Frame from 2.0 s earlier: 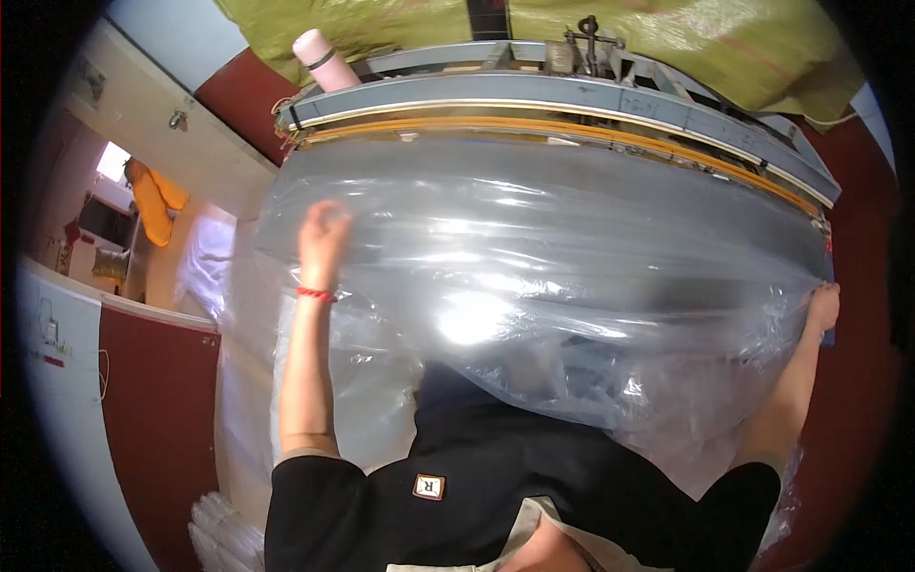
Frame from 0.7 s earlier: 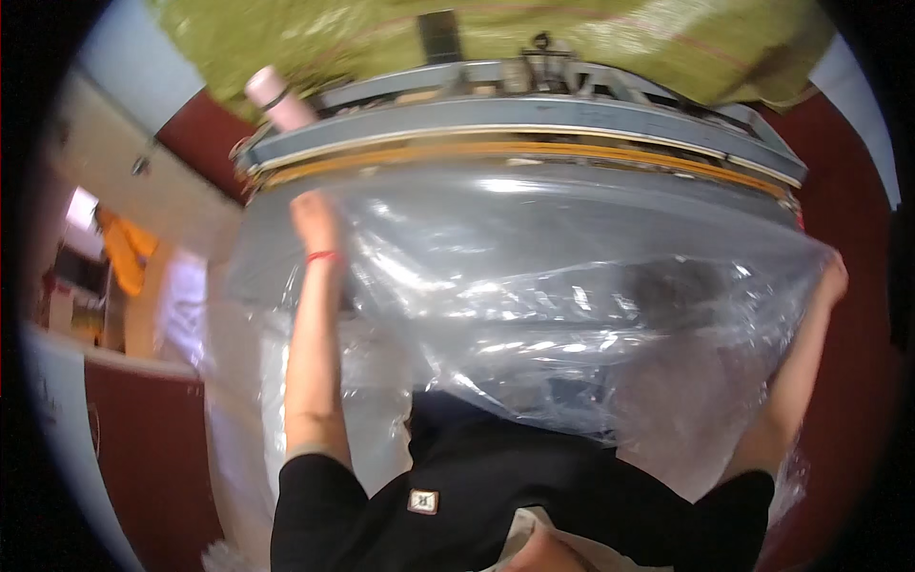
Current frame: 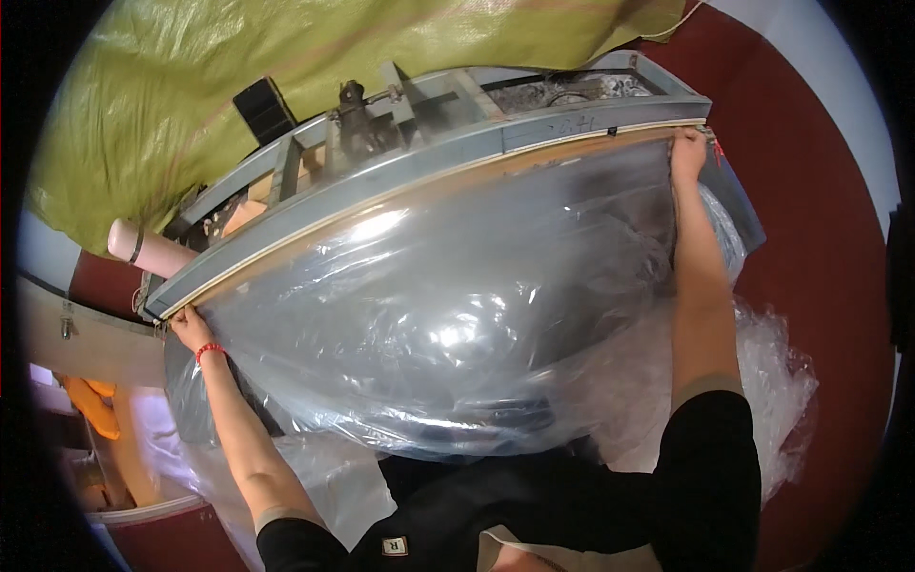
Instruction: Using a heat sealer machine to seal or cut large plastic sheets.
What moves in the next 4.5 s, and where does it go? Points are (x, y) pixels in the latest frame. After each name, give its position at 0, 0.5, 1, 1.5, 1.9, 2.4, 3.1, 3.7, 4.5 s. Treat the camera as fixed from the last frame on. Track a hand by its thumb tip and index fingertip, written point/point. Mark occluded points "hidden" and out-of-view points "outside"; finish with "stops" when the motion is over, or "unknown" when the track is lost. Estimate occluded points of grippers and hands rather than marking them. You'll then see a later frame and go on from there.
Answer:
large clear plastic sheet: (457, 315) (444, 328) (427, 416) (373, 480) (364, 480) (411, 407) (427, 367) (506, 343) (506, 355)
left hand: (183, 306)/(192, 312) (185, 325)/(196, 344) (273, 352)/(278, 356) (284, 428)/(267, 419) (284, 430)/(273, 434) (240, 478)/(238, 468) (191, 353)/(178, 345) (614, 404)/(622, 359) (613, 478)/(609, 482)
right hand: (679, 128)/(681, 131) (691, 140)/(694, 140) (694, 154)/(695, 136) (307, 419)/(303, 410) (298, 403)/(299, 402) (664, 162)/(661, 156) (739, 190)/(741, 184) (722, 181)/(726, 187) (727, 184)/(728, 189)

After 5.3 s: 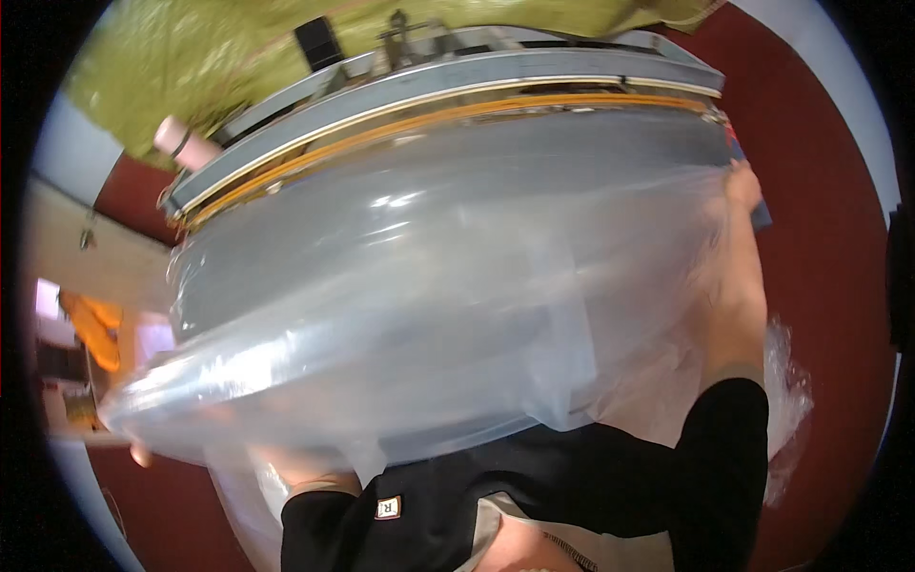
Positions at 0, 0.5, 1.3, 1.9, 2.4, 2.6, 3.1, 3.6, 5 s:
large clear plastic sheet: (457, 315) (404, 305) (413, 280) (429, 276) (426, 273) (454, 257) (468, 225) (452, 227) (479, 264)
left hand: (189, 379)/(191, 336) (220, 379)/(226, 359) (283, 257)/(273, 224) (276, 205)/(268, 204) (251, 194)/(256, 200) (229, 202)/(233, 200) (217, 197)/(220, 211) (206, 214)/(212, 214) (288, 340)/(286, 318)
right hand: (737, 160)/(739, 166) (740, 160)/(744, 168) (741, 162)/(745, 171) (765, 178)/(761, 181) (783, 177)/(778, 179) (740, 138)/(739, 140) (685, 102)/(689, 111) (700, 103)/(696, 108) (708, 167)/(717, 176)

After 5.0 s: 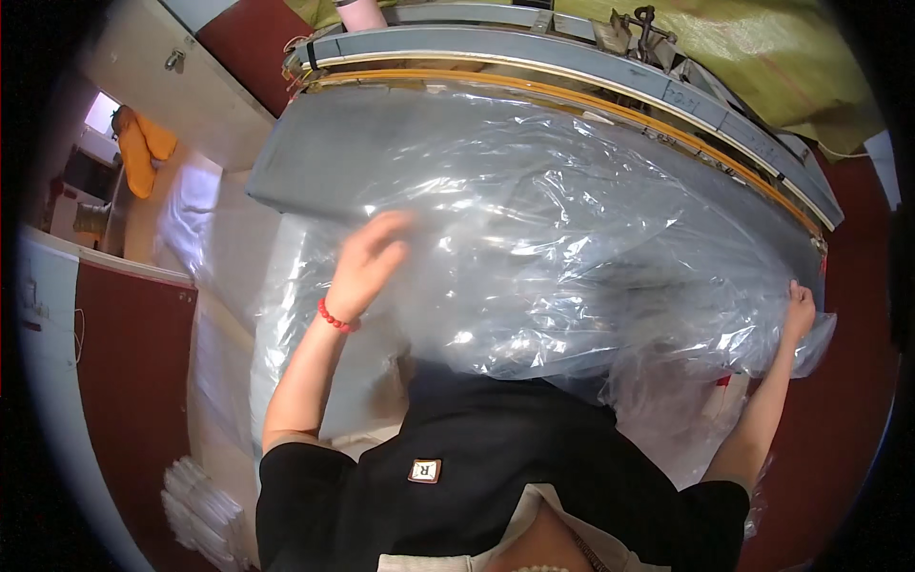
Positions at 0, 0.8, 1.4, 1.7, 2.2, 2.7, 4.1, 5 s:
large clear plastic sheet: (572, 257) (592, 254) (597, 293) (603, 255) (589, 232) (585, 233) (593, 261) (574, 242)
left hand: (407, 246)/(413, 222) (448, 93)/(444, 91) (492, 127)/(484, 122) (429, 73)/(440, 83) (395, 73)/(390, 80) (389, 98)/(373, 90) (426, 308)/(427, 300) (310, 121)/(297, 113)
right hand: (797, 281)/(799, 292) (796, 291)/(796, 299) (800, 363)/(797, 366) (821, 275)/(818, 277) (783, 200)/(785, 210) (781, 202)/(790, 202) (751, 100)/(744, 88) (817, 305)/(821, 309)

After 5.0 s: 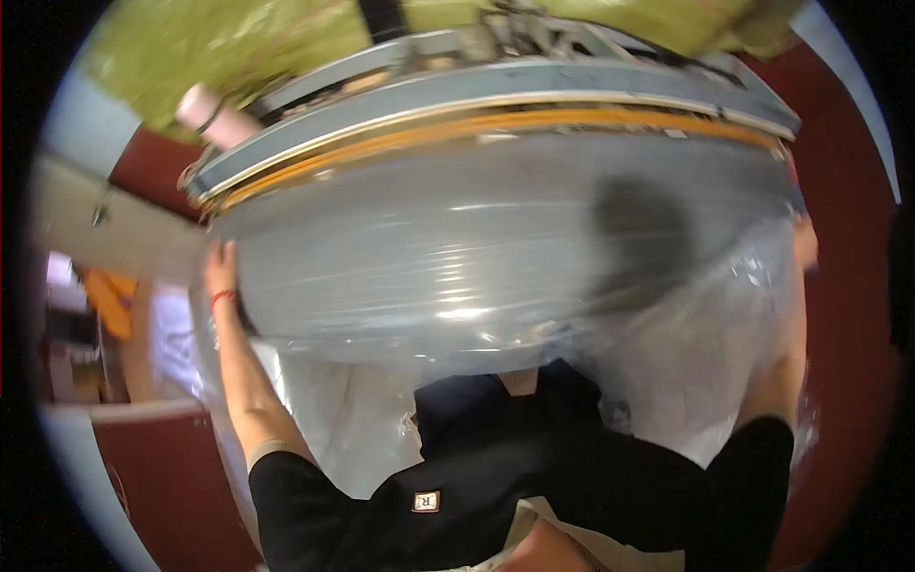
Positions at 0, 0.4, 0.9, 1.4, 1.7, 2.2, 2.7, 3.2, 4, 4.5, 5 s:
large clear plastic sheet: (515, 279) (573, 291) (588, 311) (569, 306) (607, 330) (599, 327) (530, 321) (462, 310) (502, 293) (534, 310) (558, 294)
left hand: (231, 243)/(218, 237) (407, 312)/(416, 322) (578, 365)/(580, 358) (536, 395)/(549, 350) (624, 371)/(622, 361) (539, 369)/(547, 356) (286, 398)/(282, 359) (112, 322)/(102, 297) (335, 295)/(322, 261) (315, 257)/(315, 242) (235, 235)/(243, 239)
right hand: (798, 215)/(803, 216) (801, 215)/(804, 223) (793, 205)/(794, 211) (793, 206)/(795, 213) (793, 206)/(794, 212) (789, 203)/(790, 208) (789, 203)/(790, 206) (793, 201)/(794, 205) (794, 203)/(796, 202) (836, 225)/(834, 214) (810, 189)/(802, 182)

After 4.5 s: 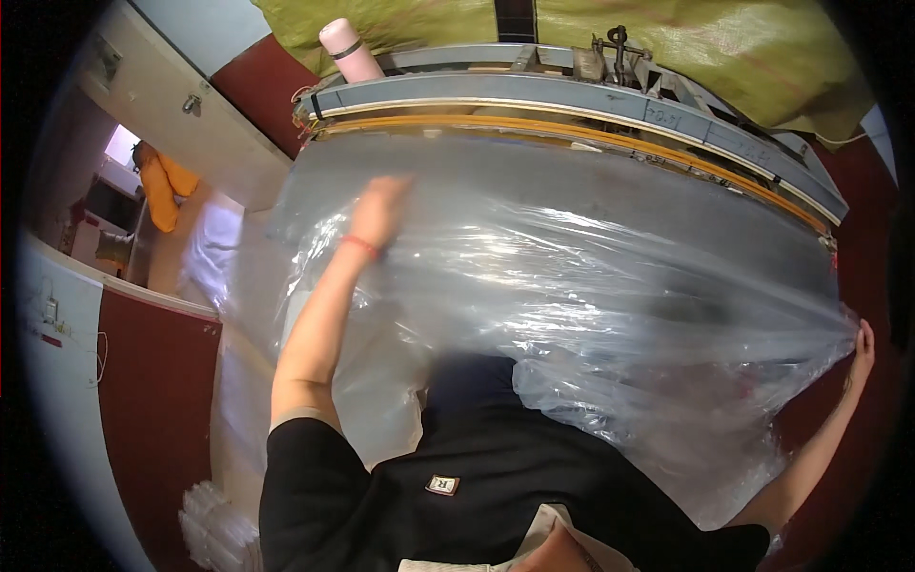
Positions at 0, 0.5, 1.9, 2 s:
large clear plastic sheet: (579, 307) (607, 292) (534, 243) (527, 245)
left hand: (404, 195)/(409, 183) (341, 150)/(346, 156) (309, 155)/(303, 152) (307, 156)/(302, 153)
right hand: (865, 330)/(865, 320) (850, 287)/(845, 280) (634, 144)/(644, 133) (624, 156)/(633, 150)

